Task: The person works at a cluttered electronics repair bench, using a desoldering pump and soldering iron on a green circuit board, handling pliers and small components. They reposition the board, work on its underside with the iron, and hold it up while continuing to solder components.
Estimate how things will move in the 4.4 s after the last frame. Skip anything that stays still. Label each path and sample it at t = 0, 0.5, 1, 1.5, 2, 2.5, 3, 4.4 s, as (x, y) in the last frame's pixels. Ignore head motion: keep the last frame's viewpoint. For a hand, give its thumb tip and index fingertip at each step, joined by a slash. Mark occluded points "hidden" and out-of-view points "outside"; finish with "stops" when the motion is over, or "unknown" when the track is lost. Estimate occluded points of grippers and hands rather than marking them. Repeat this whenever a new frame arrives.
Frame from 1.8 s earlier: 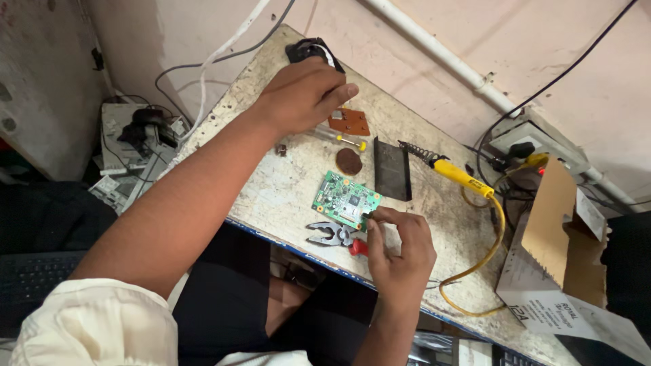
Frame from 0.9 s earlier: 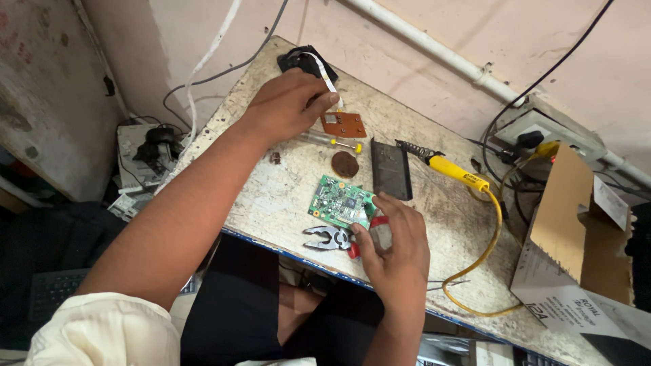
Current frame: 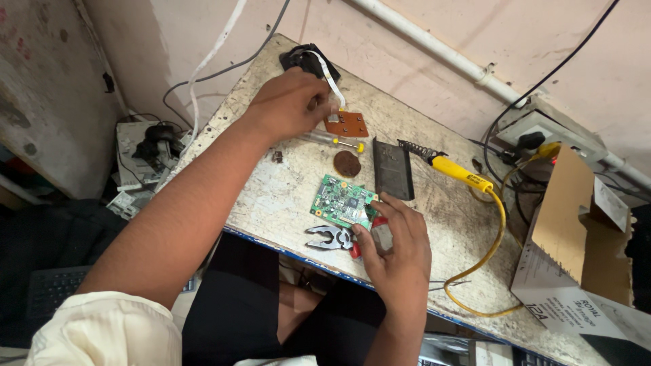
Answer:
clear desoldering pump with yellow plunger: (332, 140) (332, 139) (333, 126) (337, 107) (339, 108) (333, 114) (325, 113) (344, 93)
left hand: (335, 109)/(321, 103) (324, 145)/(327, 129) (330, 137)/(330, 117) (342, 121)/(333, 106) (345, 114)/(339, 106) (358, 138)/(336, 109) (361, 144)/(326, 115) (355, 106)/(341, 85)
right hand: (357, 227)/(376, 205) (356, 227)/(375, 205) (356, 228)/(376, 204) (353, 231)/(401, 189) (351, 231)/(395, 190) (351, 230)/(392, 190) stops

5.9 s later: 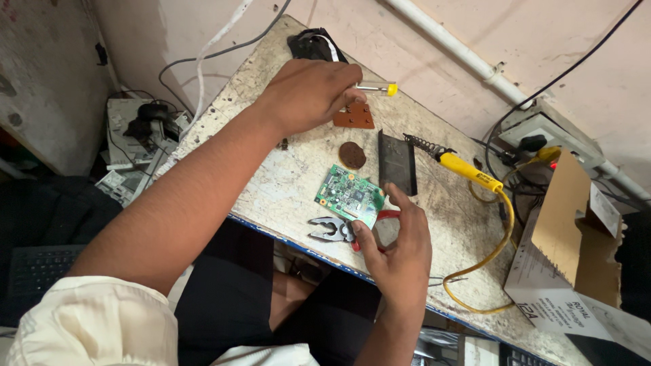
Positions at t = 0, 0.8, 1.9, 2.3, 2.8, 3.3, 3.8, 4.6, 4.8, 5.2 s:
clear desoldering pump with yellow plunger: (351, 86) (336, 98) (340, 104) (353, 101) (353, 94) (344, 70) (347, 71) (349, 65) (351, 65) (339, 47)
left hand: (357, 94)/(346, 86) (364, 140)/(335, 95) (372, 122)/(350, 91) (366, 106)/(357, 81) (368, 101)/(357, 76) (350, 82)/(346, 63) (354, 86)/(346, 67) (360, 80)/(350, 61) (362, 82)/(348, 57) (358, 58)/(337, 30)
right hand: (356, 223)/(391, 188) (367, 220)/(386, 200) (363, 221)/(380, 201) (361, 222)/(380, 200) (361, 222)/(380, 200) (362, 221)/(379, 199) (361, 222)/(379, 200) (391, 227)/(395, 227) (379, 225)/(384, 224) (341, 102)/(350, 63)

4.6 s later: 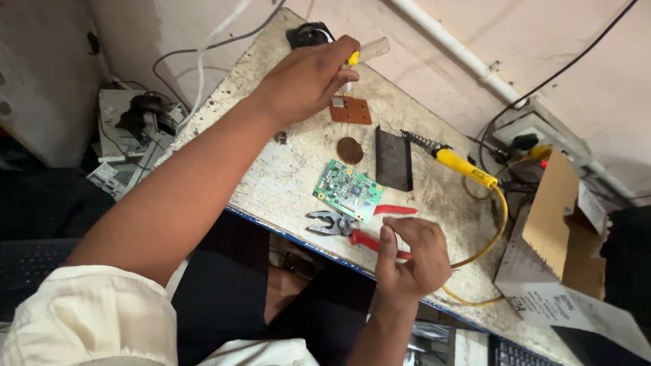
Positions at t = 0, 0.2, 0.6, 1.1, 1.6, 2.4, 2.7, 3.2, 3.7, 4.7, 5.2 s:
clear desoldering pump with yellow plunger: (348, 61) (349, 61) (338, 43) (338, 60) (364, 65) (342, 73) (333, 89) (325, 98) stops
left hand: (358, 76)/(349, 56) (360, 78)/(347, 53) (357, 54)/(337, 25) (350, 41)/(347, 49) (337, 20)/(356, 47) (296, 12)/(296, 33) (297, 1)/(324, 25) (307, 1)/(332, 38) (309, 10)/(336, 55) (311, 7)/(336, 54) (309, 5)/(339, 48)
right hand: (387, 222)/(391, 221) (376, 219)/(381, 218) (341, 97)/(350, 58) (341, 87)/(356, 60) (362, 73)/(360, 60) (339, 76)/(340, 87) (328, 94)/(335, 100) (316, 103)/(329, 97) stops

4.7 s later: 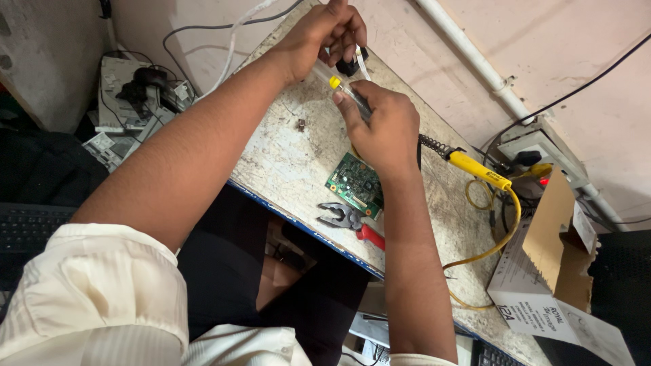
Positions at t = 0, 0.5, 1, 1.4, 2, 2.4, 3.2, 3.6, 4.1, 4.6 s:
clear desoldering pump with yellow plunger: (347, 93) (347, 92) (356, 74) (363, 75) (367, 103) (367, 105) (359, 86) (374, 73) stops
left hand: outside/(358, 48) outside/(362, 42) outside/(357, 27) outside/(357, 23) outside/(357, 37) (342, 0)/(357, 37) (348, 2)/(357, 43) (365, 34)/(360, 53) (362, 28)/(356, 60) (355, 21)/(368, 62)
right hand: (336, 97)/(350, 91) (335, 96)/(348, 93) (350, 84)/(358, 82) (340, 82)/(365, 84) (349, 97)/(364, 116) (360, 97)/(369, 112) (340, 82)/(359, 73) (360, 72)/(377, 56) (354, 76)/(376, 59) (359, 76)/(381, 60)

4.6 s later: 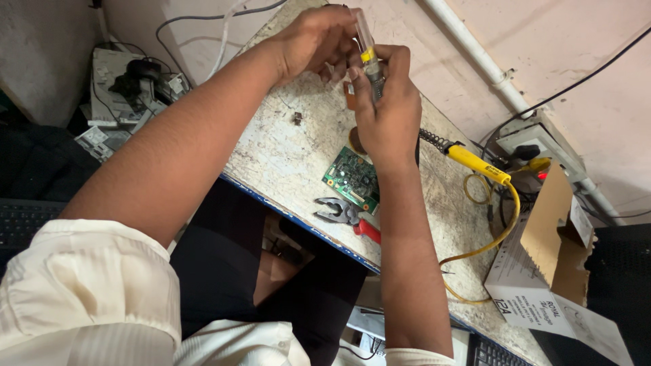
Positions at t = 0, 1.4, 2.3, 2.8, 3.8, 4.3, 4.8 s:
clear desoldering pump with yellow plunger: (372, 70) (373, 69) (374, 69) (374, 68) (375, 65) (357, 87) (359, 98)
left hand: (352, 12)/(365, 54) (357, 14)/(366, 58) (359, 14)/(368, 59) (359, 7)/(364, 59) (347, 3)/(350, 33) outside/(335, 37) (352, 4)/(332, 46)
right hand: (357, 68)/(378, 52) (359, 68)/(377, 58) (359, 67)/(380, 56) (361, 69)/(379, 56) (362, 65)/(378, 46) (327, 81)/(358, 101) (334, 89)/(351, 105)

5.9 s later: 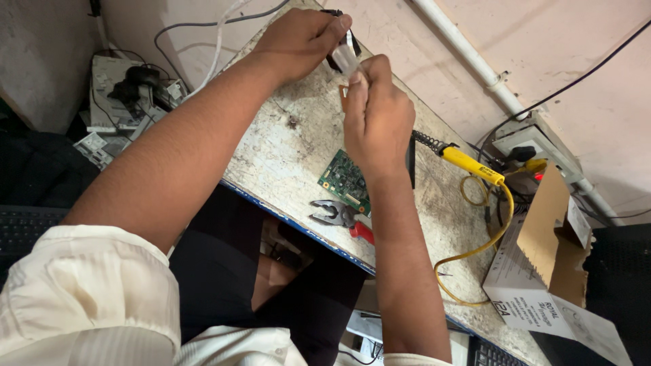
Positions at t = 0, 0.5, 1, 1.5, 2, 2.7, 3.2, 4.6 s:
left hand: (349, 21)/(333, 47) (347, 22)/(330, 49) (356, 36)/(329, 45) (355, 41)/(331, 47) (354, 39)/(329, 46) (355, 38)/(328, 47) stops
right hand: (357, 74)/(360, 75) (351, 67)/(372, 37) (351, 74)/(366, 55) (358, 81)/(370, 57) (356, 82)/(367, 61) stops

